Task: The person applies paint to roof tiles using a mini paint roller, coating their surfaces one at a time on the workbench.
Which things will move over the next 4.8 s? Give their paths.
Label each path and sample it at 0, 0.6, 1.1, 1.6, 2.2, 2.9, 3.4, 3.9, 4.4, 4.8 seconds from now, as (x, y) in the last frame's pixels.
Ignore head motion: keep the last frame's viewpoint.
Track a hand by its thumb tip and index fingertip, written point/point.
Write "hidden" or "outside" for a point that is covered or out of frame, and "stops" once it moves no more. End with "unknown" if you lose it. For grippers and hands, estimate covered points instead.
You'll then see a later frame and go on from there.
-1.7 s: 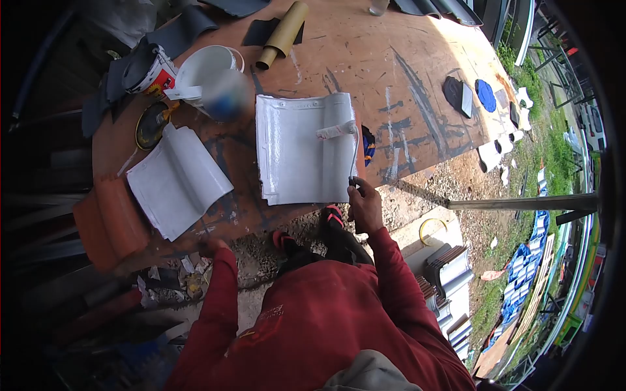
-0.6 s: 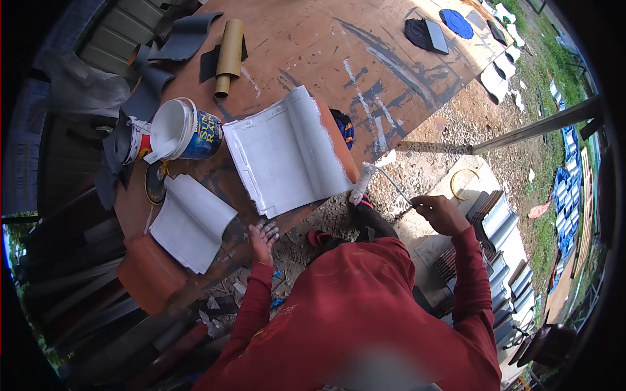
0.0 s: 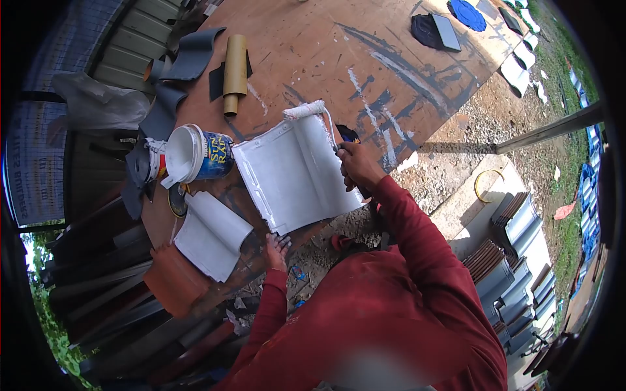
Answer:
mini paint roller: (329, 132) (354, 167) (383, 212) (341, 136) (395, 213) (367, 165) (391, 210) (345, 125) (348, 129) (389, 207)
left hand: (265, 233)/(276, 232) (262, 227)/(265, 226) (268, 227)/(270, 229) stops
right hand: (341, 153)/(337, 158) (372, 193)/(364, 196) (404, 238)/(403, 248) (357, 158)/(355, 169) (416, 245)/(413, 258) (394, 187)/(386, 199) (421, 232)/(414, 243) (365, 148)/(363, 160) (367, 150)/(360, 161) (411, 233)/(408, 245)

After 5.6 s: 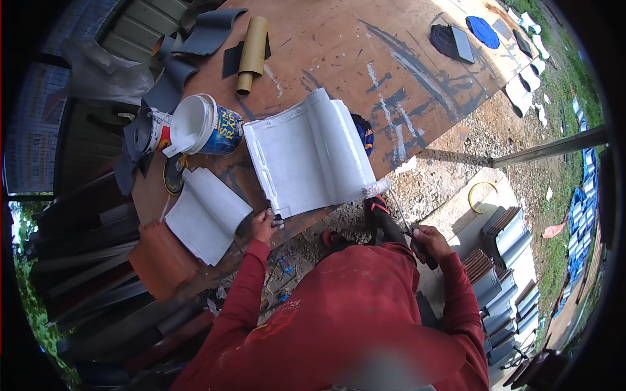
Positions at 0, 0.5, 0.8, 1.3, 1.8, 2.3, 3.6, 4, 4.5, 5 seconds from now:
mini paint roller: (398, 208) (377, 217) (311, 193) (353, 150) (294, 152) (395, 145) (415, 197) (419, 167) (234, 137) (234, 144)
white-painted roof tile: (308, 155) (306, 154) (300, 140) (299, 130) (301, 130) (299, 129) (305, 147) (309, 153) stops
left hand: (270, 209)/(274, 211) (239, 204)/(259, 203) (206, 193)/(232, 171) (196, 179)/(225, 152) (192, 177)/(222, 149) (195, 179)/(222, 150) (219, 216)/(240, 194) (254, 225)/(273, 217) (260, 264)/(277, 253) (255, 257)/(270, 250)
right hand: (415, 228)/(410, 238) (400, 254)/(396, 241) (350, 243)/(341, 224) (393, 200)/(386, 185) (342, 182)/(329, 169) (442, 175)/(435, 165) (428, 232)/(426, 223) (415, 219)/(417, 206) (244, 202)/(238, 180) (259, 198)/(257, 175)

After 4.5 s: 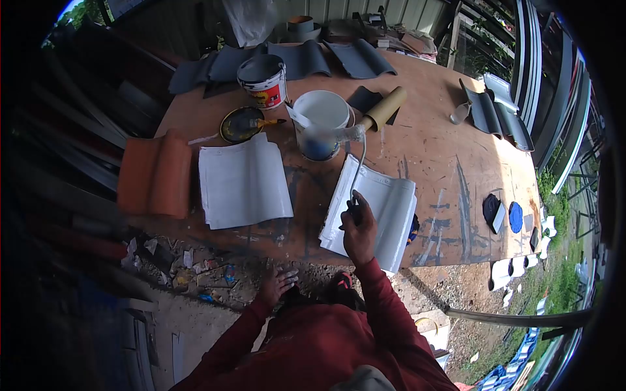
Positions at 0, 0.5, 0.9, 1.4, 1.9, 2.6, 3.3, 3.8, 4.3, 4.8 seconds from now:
mini paint roller: (360, 162) (338, 161) stops
black smartphone: (499, 217) (499, 217) (499, 217) (503, 211) (472, 171) (464, 159) (443, 145) (422, 112) stops
dark round cloth pad: (491, 211) (491, 211) (491, 211) (492, 209) (467, 182) (476, 175) (441, 153) (415, 116) (419, 120) (419, 120)
left hand: (272, 264)/(287, 266) (269, 255)/(284, 259) (321, 230)/(320, 228) (430, 245)/(426, 237) (428, 233)/(422, 224) (371, 243)/(361, 240) (365, 210)/(353, 203) (308, 240)/(299, 246) (292, 250)/(288, 254) (302, 231)/(299, 234)
right hand: (346, 214)/(353, 195) (342, 218)/(353, 202) (470, 254)/(475, 253) (497, 214)/(509, 217) (471, 179)/(483, 164) (466, 164)/(478, 150) (447, 147)/(458, 128) (429, 120)/(440, 110) (489, 195)/(492, 190) (514, 221)/(521, 216)

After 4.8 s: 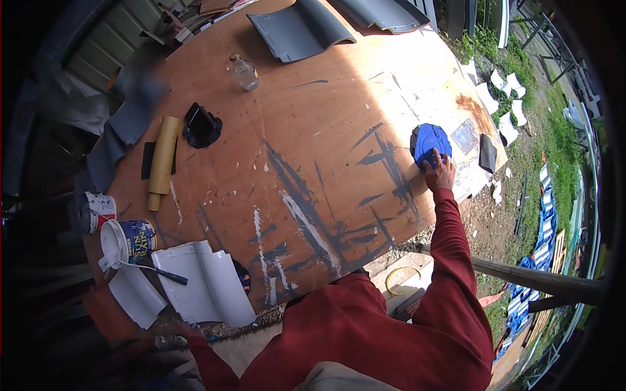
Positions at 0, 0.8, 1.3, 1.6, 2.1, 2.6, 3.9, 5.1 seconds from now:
white-painted roof tile: (203, 283) (203, 283) (203, 283) (203, 283) (201, 287) (205, 289) (463, 105) (500, 229)
blue round cloth pad: (430, 146) (415, 168) (404, 184) stops
left hand: (173, 316)/(181, 311) (190, 331)/(197, 323) (195, 332)/(199, 322) (195, 331)/(200, 321) (196, 331)/(201, 321) (189, 333)/(198, 323) (452, 137)/(445, 143) (281, 336)/(253, 338)
right hand: (427, 162)/(437, 147) (415, 179)/(420, 177) (152, 277)/(149, 263) (144, 284)/(144, 274) (170, 254)/(172, 242) (211, 235)/(220, 239) (471, 61)/(468, 71) (282, 364)/(261, 344)

